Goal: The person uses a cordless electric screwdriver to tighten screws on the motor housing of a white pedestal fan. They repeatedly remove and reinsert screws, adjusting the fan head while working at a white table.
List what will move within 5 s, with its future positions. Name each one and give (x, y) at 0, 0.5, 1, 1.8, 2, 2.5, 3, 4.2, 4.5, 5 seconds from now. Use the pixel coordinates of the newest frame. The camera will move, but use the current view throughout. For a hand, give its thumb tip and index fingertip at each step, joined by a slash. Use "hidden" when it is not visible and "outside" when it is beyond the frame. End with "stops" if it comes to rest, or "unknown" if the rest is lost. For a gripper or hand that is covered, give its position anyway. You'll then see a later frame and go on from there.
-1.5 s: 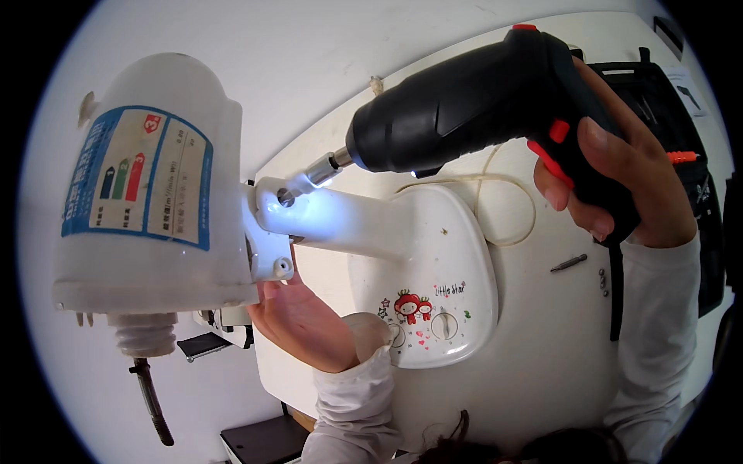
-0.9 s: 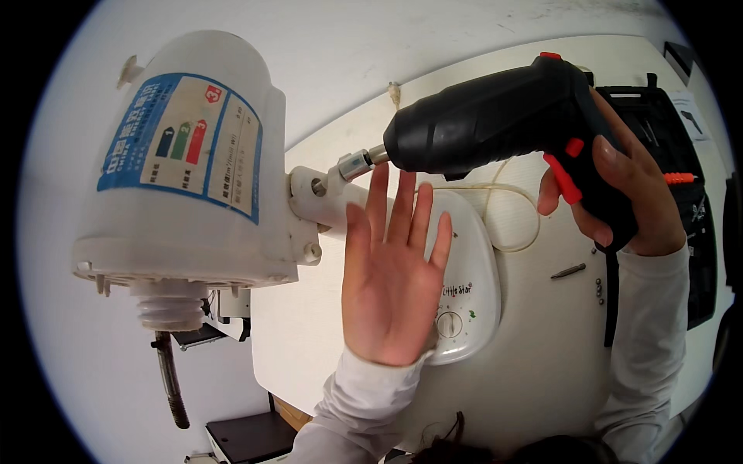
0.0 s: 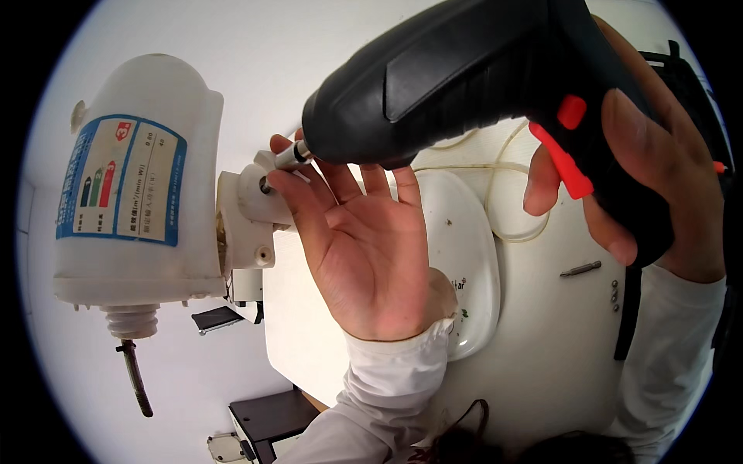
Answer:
black and red cordless screwdriver: (482, 67) (485, 75) (500, 77) (500, 79) (501, 78) (496, 73) (488, 90) (485, 75) stops
bolt with white wing knob: (272, 166) (276, 169) (291, 170) (299, 167) (294, 169) (300, 166) (317, 170) (304, 167) (302, 169) (298, 171)
left hand: (268, 185)/(286, 155) (278, 187)/(283, 145) (294, 178)/(311, 136) (301, 175)/(315, 136) (293, 176)/(313, 139) (299, 175)/(316, 136) (328, 172)/(340, 123) (368, 164)/(399, 107) (365, 163)/(397, 108) (361, 165)/(396, 111)
right hand: (599, 67)/(550, 26) (580, 82)/(533, 30) (594, 96)/(530, 37) (559, 130)/(522, 86) (560, 132)/(522, 91) (583, 102)/(525, 85) (564, 109)/(525, 91) (572, 93)/(528, 92) stops

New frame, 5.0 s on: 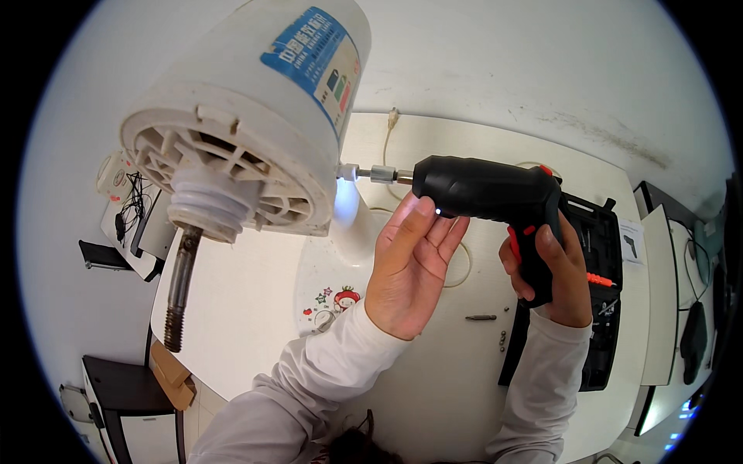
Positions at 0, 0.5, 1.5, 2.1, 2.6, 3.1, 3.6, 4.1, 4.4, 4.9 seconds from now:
bolt with white wing knob: (349, 172) (345, 172) (368, 171) (365, 171) (365, 172) (365, 171) (367, 169) hidden hidden hidden
left hand: (421, 200)/(440, 176) (421, 205)/(438, 179) (327, 229)/(319, 192) (329, 229)/(320, 191) (329, 229)/(319, 190) (329, 229)/(319, 190) (327, 229)/(316, 189) (334, 227)/(336, 205) (333, 227)/(328, 193) (335, 225)/(328, 192)
right hand: (545, 223)/(513, 206) (542, 224)/(511, 206) (542, 218)/(513, 208) (548, 218)/(516, 212) (542, 217)/(514, 207) (542, 218)/(514, 207) (544, 218)/(515, 209) (557, 217)/(525, 213) stops

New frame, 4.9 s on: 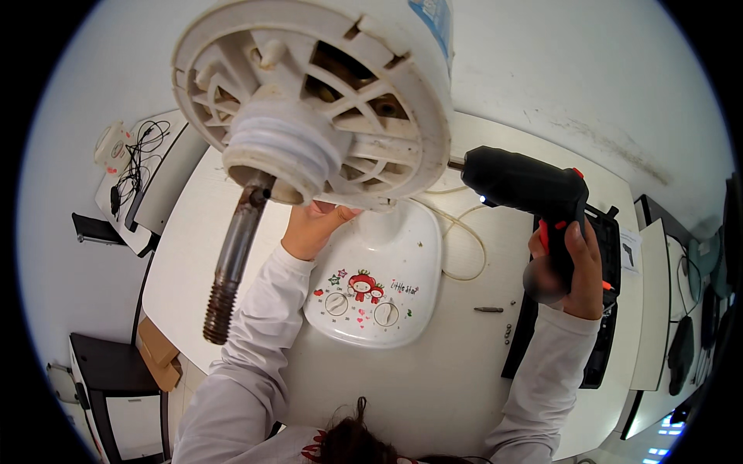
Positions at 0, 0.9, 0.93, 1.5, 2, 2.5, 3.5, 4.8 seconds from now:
black and red cordless screwdriver: (540, 190) (539, 189) (539, 189) (539, 189) (538, 189) (539, 189) (542, 188) (559, 167)
left hand: (353, 206)/(346, 172) (353, 204)/(359, 188) (353, 204)/(359, 188) (354, 203)/(360, 186) (352, 203)/(358, 190) (352, 204)/(357, 188) (362, 209)/(348, 176) (377, 198)/(378, 145)
right hand: (578, 216)/(545, 210) (578, 217)/(544, 209) (578, 216)/(544, 209) (579, 215)/(544, 209) (579, 216)/(545, 210) (579, 215)/(546, 211) (579, 219)/(547, 209) (594, 197)/(558, 203)

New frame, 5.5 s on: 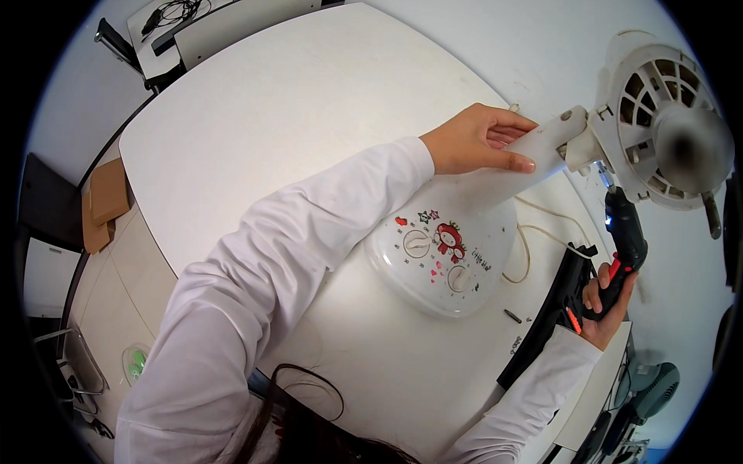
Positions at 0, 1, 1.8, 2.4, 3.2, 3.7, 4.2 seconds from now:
right hand: (635, 273)/(622, 247) (636, 273)/(619, 252) (637, 274)/(617, 255) (636, 275)/(616, 256) (635, 270)/(608, 253) (633, 269)/(607, 252) (630, 267)/(605, 260)

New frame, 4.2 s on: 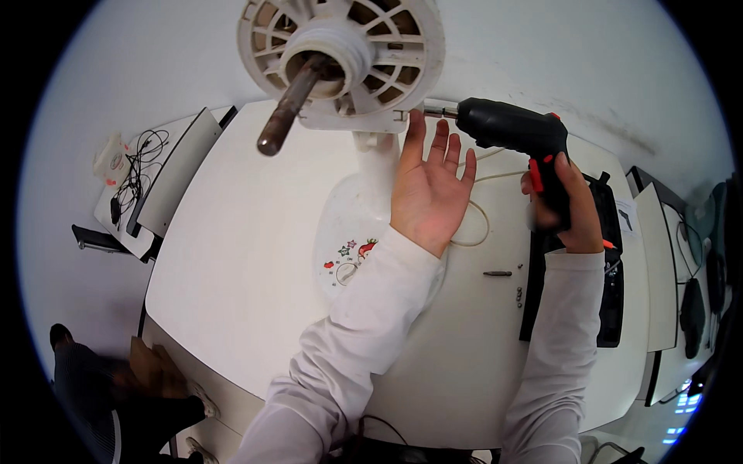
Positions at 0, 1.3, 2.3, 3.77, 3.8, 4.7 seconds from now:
left hand: (412, 113)/(423, 114) (403, 116)/(417, 111) (427, 122)/(439, 114) (482, 147)/(485, 134) (482, 147)/(486, 134) (479, 140)/(485, 138)

